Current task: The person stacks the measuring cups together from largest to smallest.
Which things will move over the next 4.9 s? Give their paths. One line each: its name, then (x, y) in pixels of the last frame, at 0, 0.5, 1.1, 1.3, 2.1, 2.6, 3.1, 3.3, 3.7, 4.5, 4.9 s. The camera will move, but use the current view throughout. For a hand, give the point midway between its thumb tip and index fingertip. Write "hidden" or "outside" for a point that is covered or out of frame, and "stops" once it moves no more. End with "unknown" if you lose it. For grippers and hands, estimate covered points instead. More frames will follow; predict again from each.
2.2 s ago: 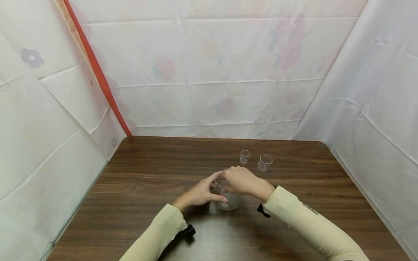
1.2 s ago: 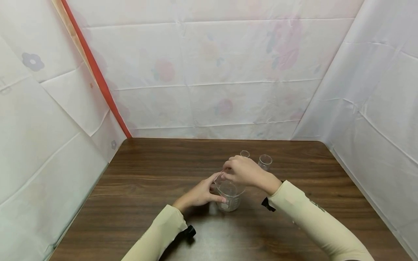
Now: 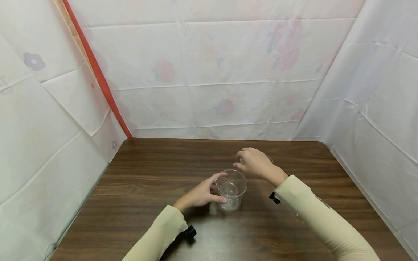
right hand: (230, 163) (236, 160) (244, 157) (246, 157) (254, 157) (257, 157) stops

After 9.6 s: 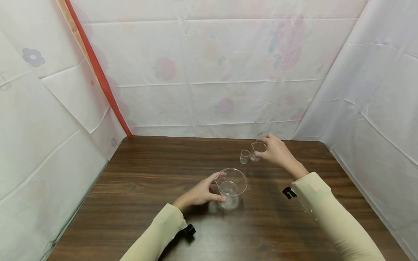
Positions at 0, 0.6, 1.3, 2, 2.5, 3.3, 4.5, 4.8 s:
medium clear measuring cup: (257, 151) (252, 152) (248, 154) (242, 160) (237, 167) (234, 175) (229, 182) (229, 184)
right hand: (251, 148) (245, 149) (242, 152) (235, 158) (230, 166) (226, 173) (222, 183) (220, 184)

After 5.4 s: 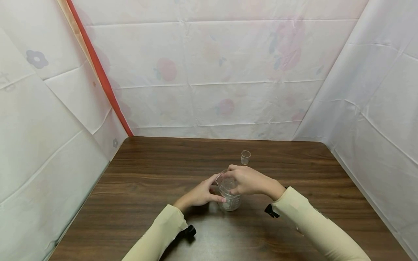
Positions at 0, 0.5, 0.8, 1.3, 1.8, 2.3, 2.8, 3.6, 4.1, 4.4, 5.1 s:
medium clear measuring cup: (228, 186) (227, 189) (227, 189) (227, 190) (227, 191) (227, 191) (228, 193) (230, 196) stops
right hand: (220, 187) (220, 189) (219, 190) (219, 189) (219, 189) (220, 189) (220, 189) (218, 185) (218, 182) (219, 180) (222, 172)

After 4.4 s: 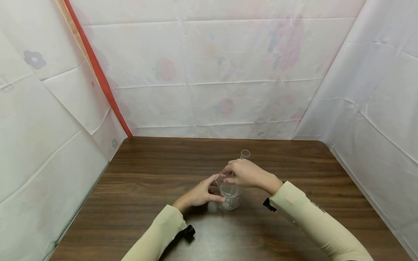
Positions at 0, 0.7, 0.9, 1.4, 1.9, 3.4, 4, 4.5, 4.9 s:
right hand: (218, 179) (221, 172) (222, 169) (225, 165) (231, 161) (239, 155) stops

